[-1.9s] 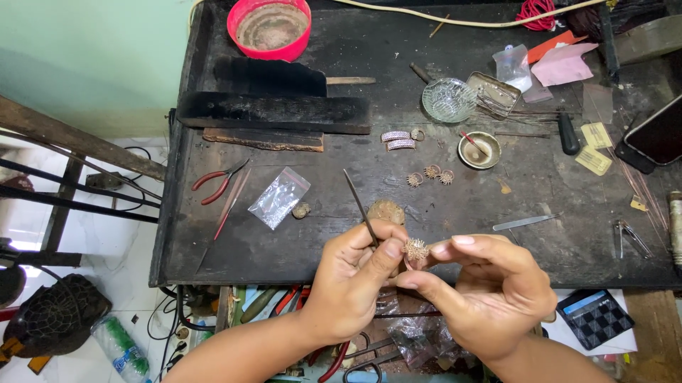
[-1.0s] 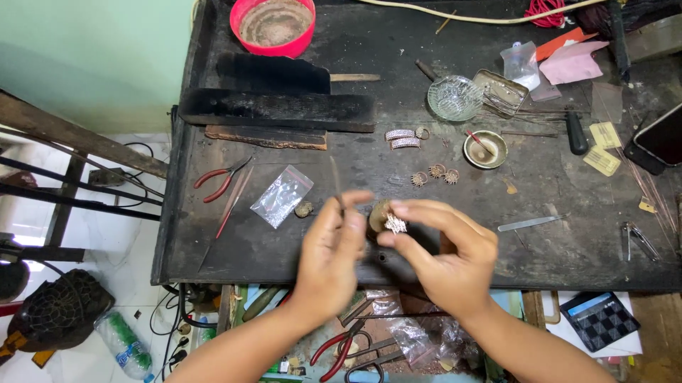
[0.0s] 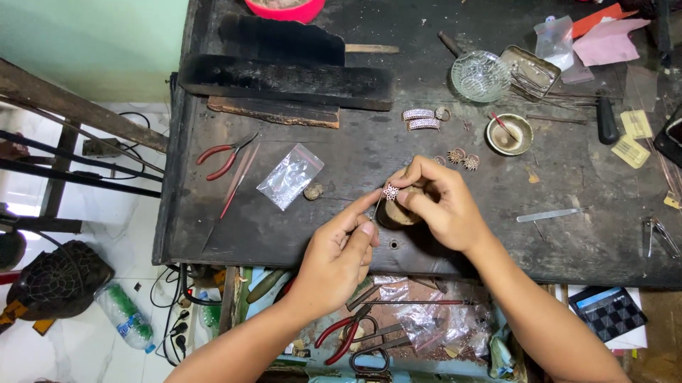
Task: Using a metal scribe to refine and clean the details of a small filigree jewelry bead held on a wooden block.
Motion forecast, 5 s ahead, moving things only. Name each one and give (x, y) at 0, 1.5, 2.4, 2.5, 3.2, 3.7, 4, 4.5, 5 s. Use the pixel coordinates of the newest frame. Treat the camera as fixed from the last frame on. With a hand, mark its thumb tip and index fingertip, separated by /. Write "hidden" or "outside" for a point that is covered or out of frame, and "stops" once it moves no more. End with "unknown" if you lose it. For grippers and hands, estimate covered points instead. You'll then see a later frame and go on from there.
left hand: (366, 227)/(382, 193) (362, 205)/(375, 192) (360, 205)/(378, 193) (363, 206)/(381, 196) (365, 211)/(382, 202) (366, 208)/(383, 201) (365, 207)/(383, 201) (367, 207)/(382, 204) (365, 209)/(381, 208)

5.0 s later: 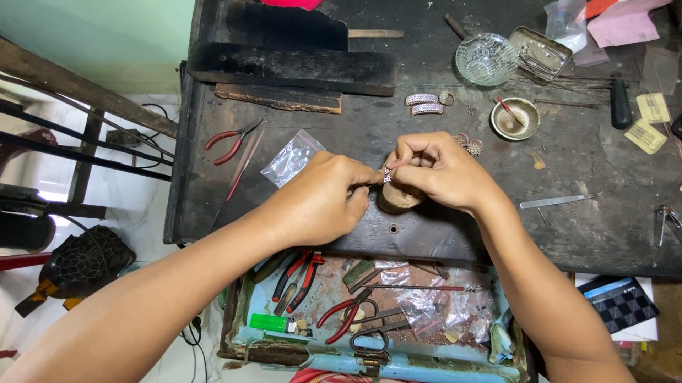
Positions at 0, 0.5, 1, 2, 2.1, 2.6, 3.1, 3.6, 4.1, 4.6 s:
filigree jewelry bead: (388, 174) (385, 175) (411, 193) (433, 219) (434, 218) (430, 214) (395, 169) (394, 173) stops
thin metal scribe: (374, 185) (366, 169) (379, 206) (415, 196) (416, 196) (410, 194) (358, 185) (379, 183) stops
left hand: (361, 190)/(378, 190) (356, 179)/(374, 159) (398, 201)/(398, 187) (409, 211)/(423, 205) (414, 215)/(426, 208) (414, 213)/(426, 202) (364, 181)/(373, 153) (365, 192)/(381, 173) (363, 190)/(377, 176) (362, 184)/(375, 174)
right hand: (395, 174)/(399, 176) (398, 174)/(400, 173) (419, 200)/(437, 207) (426, 247)/(445, 205) (424, 248)/(446, 204) (417, 238)/(440, 202) (382, 177)/(401, 164) (384, 185)/(392, 163) (403, 186)/(395, 168) (396, 176)/(393, 172)

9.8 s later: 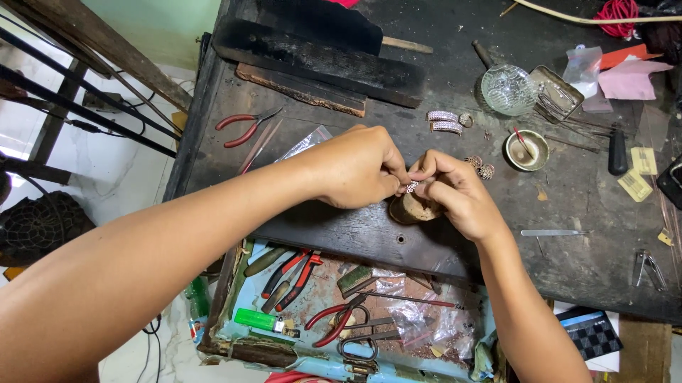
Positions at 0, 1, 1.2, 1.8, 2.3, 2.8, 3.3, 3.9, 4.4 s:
filigree jewelry bead: (411, 187) (412, 187) (410, 184) (427, 179) stops
left hand: (393, 180)/(406, 192) (395, 183)/(408, 195) (393, 175)/(405, 185) (404, 199)/(418, 183) (408, 198)/(418, 186) (407, 195)/(415, 184) (409, 196)/(418, 187) (416, 198)/(424, 190) (415, 198)/(422, 188)
right hand: (419, 189)/(424, 187) (420, 188)/(425, 186) (419, 189)/(422, 188) (437, 186)/(442, 186) (434, 182)/(440, 185) (435, 183)/(439, 188) stops

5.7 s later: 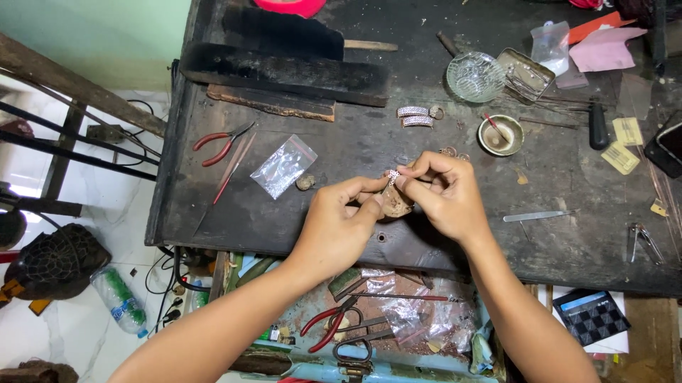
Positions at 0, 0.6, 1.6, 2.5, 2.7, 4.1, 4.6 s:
filigree jewelry bead: (392, 177) (414, 179) (425, 204) (430, 211) (429, 211) (391, 181) (381, 186)
thin metal scribe: (384, 191) (396, 195) (395, 199) (409, 230) (412, 232) (370, 193) (366, 196)
left hand: (375, 202)/(385, 188) (391, 209)/(403, 181) (384, 217)/(399, 184) (397, 245)/(415, 214) (400, 250)/(418, 218) (364, 207)/(375, 179) (356, 208)/(369, 187)
right hand: (405, 180)/(412, 181) (417, 192)/(430, 188) (416, 222)/(449, 184) (436, 221)/(441, 202) (440, 223)/(443, 199) (383, 189)/(390, 171) (372, 196)/(382, 175)

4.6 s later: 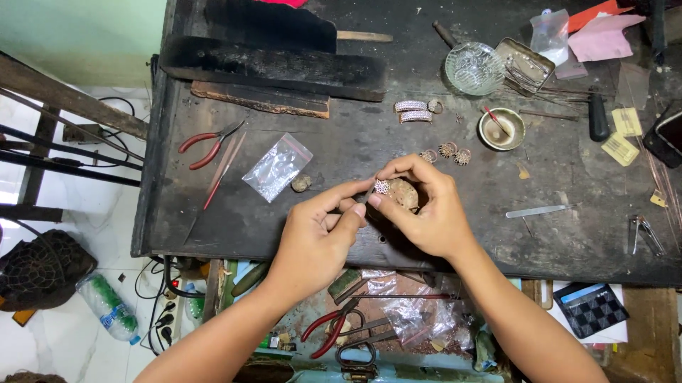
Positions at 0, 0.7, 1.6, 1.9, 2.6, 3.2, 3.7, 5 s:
filigree jewelry bead: (382, 186) (381, 184) (382, 185) (383, 185) (382, 185) (381, 185) (411, 204) (467, 258)
thin metal scribe: (365, 198) (367, 203) hidden hidden hidden hidden (370, 226) (414, 273)
left hand: (356, 210)/(369, 188) (362, 209)/(380, 192) (363, 211)/(380, 196) (365, 213)/(380, 196) (365, 211)/(379, 194) (365, 213)/(380, 194) (396, 224)/(392, 209) (468, 278)/(445, 258)
right hand: (373, 197)/(382, 175) (380, 195)/(385, 177) (382, 195)/(389, 182) (382, 193)/(388, 181) (382, 193)/(388, 181) (381, 194)/(385, 180) (415, 218)/(415, 190) (488, 260)/(463, 230)

